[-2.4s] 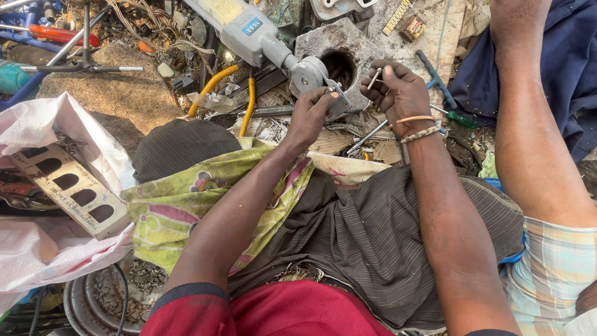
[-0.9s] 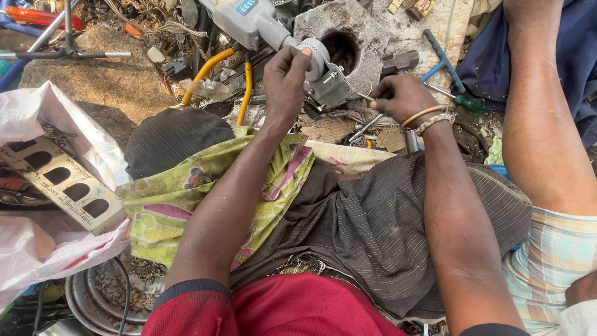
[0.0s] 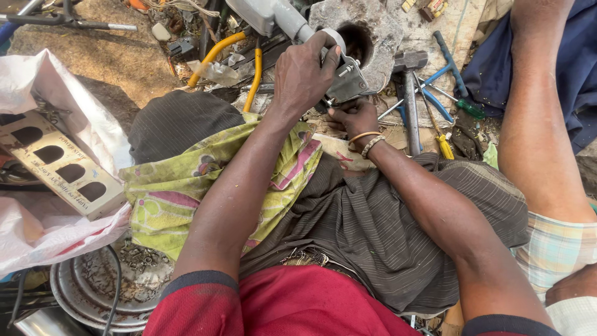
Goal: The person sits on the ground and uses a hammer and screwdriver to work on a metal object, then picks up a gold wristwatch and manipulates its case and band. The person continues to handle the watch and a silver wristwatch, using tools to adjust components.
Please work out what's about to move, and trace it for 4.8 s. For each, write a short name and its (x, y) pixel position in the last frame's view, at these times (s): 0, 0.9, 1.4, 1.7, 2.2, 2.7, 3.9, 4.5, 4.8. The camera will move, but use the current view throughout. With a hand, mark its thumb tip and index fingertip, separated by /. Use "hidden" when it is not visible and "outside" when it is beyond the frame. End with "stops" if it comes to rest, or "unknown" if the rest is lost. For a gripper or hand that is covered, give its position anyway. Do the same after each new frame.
grey LED street lamp with bracket: (280, 16) (280, 15) (273, 4) (272, 7) outside (262, 9) (265, 2) stops
left hand: (339, 48)/(331, 47) (337, 40)/(335, 51) (298, 18)/(301, 10) (288, 30)/(288, 1) (221, 3)/outside outside/(282, 5) (344, 82)/(333, 66) (346, 78)/(342, 68) (347, 77)/(341, 68)
right hand: (326, 106)/(335, 104) (332, 111)/(338, 106) (431, 84)/(411, 96) (356, 147)/(354, 141) (190, 61)/(154, 10) (327, 104)/(324, 94) (373, 56)/(374, 57) (350, 63)/(347, 68) (352, 64)/(350, 66)

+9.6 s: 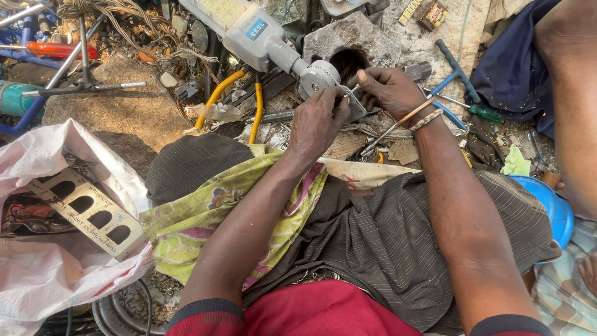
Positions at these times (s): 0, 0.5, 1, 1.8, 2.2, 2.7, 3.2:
left hand: (347, 102)/(339, 95) (349, 105)/(342, 93) (349, 99)/(335, 97) (347, 98)/(334, 104) (349, 98)/(335, 104) (328, 98)/(337, 108) (350, 101)/(340, 88)

